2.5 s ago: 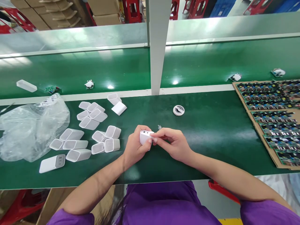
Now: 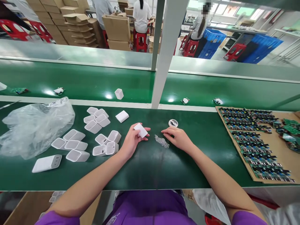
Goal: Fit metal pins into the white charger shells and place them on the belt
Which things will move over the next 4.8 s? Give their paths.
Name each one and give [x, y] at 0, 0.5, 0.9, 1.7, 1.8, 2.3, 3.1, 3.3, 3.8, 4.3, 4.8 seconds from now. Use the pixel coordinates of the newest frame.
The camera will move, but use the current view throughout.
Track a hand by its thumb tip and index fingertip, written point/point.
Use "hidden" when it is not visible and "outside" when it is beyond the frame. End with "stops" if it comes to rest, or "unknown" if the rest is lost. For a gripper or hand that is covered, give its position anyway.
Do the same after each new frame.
white charger shell: [140, 130] [142, 132] [144, 134] [147, 137] [147, 138] [150, 142] [155, 146] [155, 147] stops
left hand: [140, 128]/[141, 124] [145, 131]/[145, 126] [146, 134]/[147, 128] [149, 143]/[150, 131] [149, 144]/[150, 132] [153, 150]/[154, 137] [158, 152]/[159, 137] [158, 153]/[160, 137] [157, 153]/[159, 136] [157, 154]/[159, 133] [157, 156]/[160, 134]
right hand: [165, 133]/[161, 133] [157, 135]/[157, 137] [157, 136]/[157, 137] [157, 134]/[158, 137] [157, 134]/[158, 137] [160, 133]/[158, 133] [161, 138]/[158, 139] [162, 139]/[158, 140] [161, 139]/[158, 141] [161, 141]/[157, 140] [163, 141]/[160, 140]

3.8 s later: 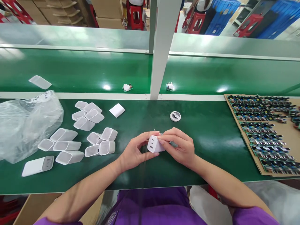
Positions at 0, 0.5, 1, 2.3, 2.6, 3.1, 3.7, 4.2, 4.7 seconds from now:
white charger shell: [155, 144] [153, 143] [154, 144] [146, 143] [146, 144] [147, 144] [147, 147] [127, 151] [122, 86]
left hand: [157, 153]/[160, 134] [157, 154]/[159, 130] [157, 156]/[160, 132] [152, 143]/[150, 140] [151, 145]/[150, 141] [153, 147]/[150, 143] [153, 145]/[150, 141] [147, 133]/[149, 127] [141, 126]/[143, 129]
right hand: [162, 139]/[158, 141] [162, 140]/[157, 140] [163, 141]/[160, 141] [153, 146]/[150, 142] [153, 147]/[149, 144] [155, 148]/[149, 147] [153, 147]/[149, 145] [146, 150]/[147, 135] [137, 87]/[131, 78]

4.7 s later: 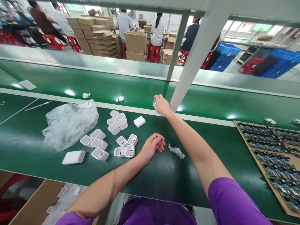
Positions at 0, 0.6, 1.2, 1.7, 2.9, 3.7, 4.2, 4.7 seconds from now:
white charger shell: [155, 104] [58, 88] stops
white charger shell: [139, 122] [144, 121] [158, 134] [159, 136] [171, 149] [177, 147] [176, 147] [171, 148]
left hand: [163, 136]/[163, 139] [160, 131]/[158, 133] [160, 133]/[159, 129] [162, 136]/[160, 131] [175, 160]/[176, 140] [174, 156]/[175, 140] [173, 158]/[175, 141] [168, 149]/[170, 139]
right hand: [158, 105]/[154, 98] [144, 127]/[141, 119] [171, 140]/[168, 141] [172, 142]/[172, 146] [178, 150]/[176, 151] [183, 147]/[179, 147] [181, 149]/[179, 147] [175, 149]/[172, 145]

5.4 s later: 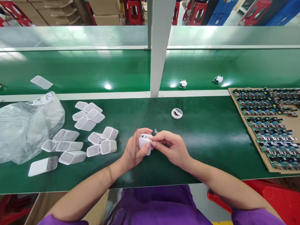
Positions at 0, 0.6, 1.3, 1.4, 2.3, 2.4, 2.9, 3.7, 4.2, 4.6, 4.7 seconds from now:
white charger shell: [145, 143] [148, 143] [134, 145] [129, 147] [113, 83] [116, 82] [59, 85] stops
white charger shell: [110, 133] [110, 133] [110, 133] [110, 133] [110, 133] [110, 133] [113, 132] [136, 121] [140, 125] [144, 128] [144, 129]
left hand: [151, 142]/[151, 133] [152, 141]/[150, 133] [151, 140]/[144, 132] [150, 141]/[141, 132] [138, 121]/[139, 119] [138, 122]/[140, 119] [151, 135]/[151, 135] [137, 121]/[139, 118] [143, 127]/[141, 120] [148, 132]/[146, 125] [149, 133]/[147, 125]
right hand: [152, 144]/[150, 142] [153, 144]/[150, 143] [145, 148]/[147, 131] [142, 151]/[147, 132] [125, 85]/[123, 76] [124, 81]/[123, 75] [115, 135]/[106, 132] [157, 129]/[157, 130] [156, 127]/[156, 129] [156, 126]/[154, 127] [156, 126]/[154, 127]

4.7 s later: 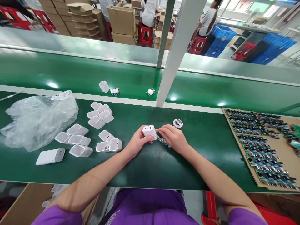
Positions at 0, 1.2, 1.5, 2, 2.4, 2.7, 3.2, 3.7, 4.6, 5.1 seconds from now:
white charger shell: [150, 133] [155, 136] [155, 137] [155, 137] [155, 137] [152, 135] [151, 138] [145, 132] [154, 136] [155, 140]
left hand: [155, 135]/[152, 129] [157, 139]/[157, 127] [157, 141]/[158, 127] [159, 145]/[160, 127] [156, 144]/[157, 127] [154, 141]/[154, 123] [151, 137]/[152, 130] [148, 128]/[147, 124] [157, 137]/[156, 128] [160, 143]/[158, 133]
right hand: [160, 131]/[158, 132] [164, 132]/[160, 133] [165, 132]/[161, 133] [165, 135]/[162, 134] [164, 137]/[161, 135] [160, 139]/[157, 131] [158, 133]/[155, 132] [175, 133]/[172, 135] [171, 138]/[167, 139] [164, 138]/[159, 138]

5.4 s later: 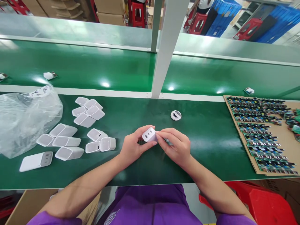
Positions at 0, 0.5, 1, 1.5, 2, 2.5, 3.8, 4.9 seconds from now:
white charger shell: [150, 136] [145, 132] [138, 131] [140, 134] [139, 136] [141, 137] [146, 141] [146, 139]
small round white cap with dark center: [176, 115] [176, 115] [176, 115] [176, 115] [176, 115] [172, 120] [155, 144] [155, 139]
left hand: [156, 142]/[153, 127] [148, 135]/[149, 121] [143, 133]/[145, 121] [145, 135]/[149, 124] [142, 131]/[147, 127] [144, 130]/[149, 128] [149, 142]/[153, 136] [149, 138]/[150, 133]
right hand: [159, 135]/[156, 136] [155, 140]/[150, 130] [151, 146]/[144, 132] [154, 146]/[146, 136] [175, 117]/[173, 109] [169, 118]/[170, 112] [157, 143]/[152, 137] [154, 139]/[151, 133]

